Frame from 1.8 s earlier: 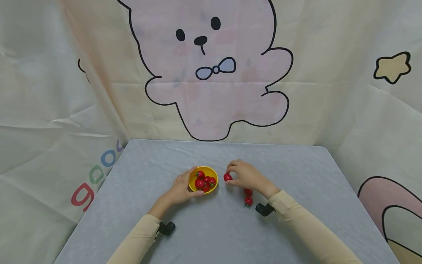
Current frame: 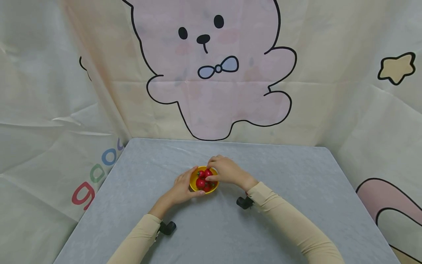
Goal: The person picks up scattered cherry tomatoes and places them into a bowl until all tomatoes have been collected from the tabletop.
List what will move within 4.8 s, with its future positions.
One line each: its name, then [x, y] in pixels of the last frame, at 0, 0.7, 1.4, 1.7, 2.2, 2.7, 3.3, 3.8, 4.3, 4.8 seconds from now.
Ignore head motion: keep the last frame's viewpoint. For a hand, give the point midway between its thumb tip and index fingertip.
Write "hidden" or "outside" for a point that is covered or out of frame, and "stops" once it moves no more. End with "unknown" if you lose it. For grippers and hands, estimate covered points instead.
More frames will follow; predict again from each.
right hand: [209, 177] [210, 176] [225, 176] [230, 177] [240, 180] [245, 183] [251, 187] [252, 191] stops

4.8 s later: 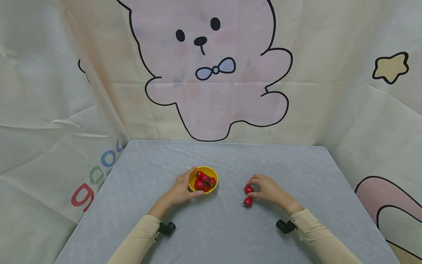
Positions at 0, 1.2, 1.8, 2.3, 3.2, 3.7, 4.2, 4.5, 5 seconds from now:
red cherry tomato: [249, 190] [235, 178] [226, 173] [217, 171] [210, 168] [208, 173] stops
right hand: [250, 193] [237, 182] [228, 177] [219, 174] [212, 171] [210, 171] [213, 170] [220, 173] [232, 183]

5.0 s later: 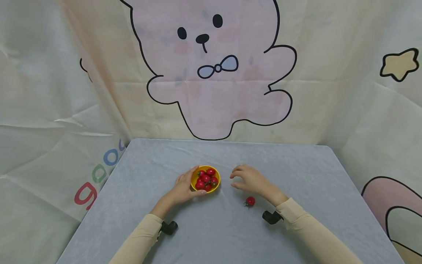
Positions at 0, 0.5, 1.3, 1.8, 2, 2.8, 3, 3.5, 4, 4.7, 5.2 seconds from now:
red cherry tomato: [251, 201] [251, 201] [251, 201] [250, 200] [250, 201] [249, 194] [246, 192] [239, 187] [228, 181] [218, 176] [209, 174]
right hand: [234, 183] [245, 193] [252, 203] [252, 205] [252, 205] [251, 198] [248, 195] [241, 190] [230, 184] [220, 179] [210, 178]

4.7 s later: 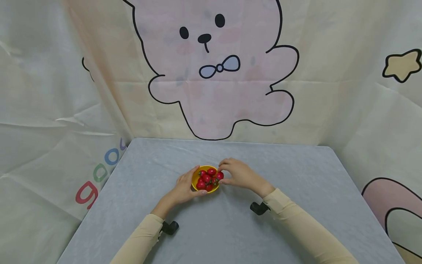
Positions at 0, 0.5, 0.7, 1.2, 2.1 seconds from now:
red cherry tomato: [220, 176] [210, 174] [206, 174] [202, 174] [196, 177]
right hand: [221, 179] [211, 178] [207, 177] [203, 178] [199, 175]

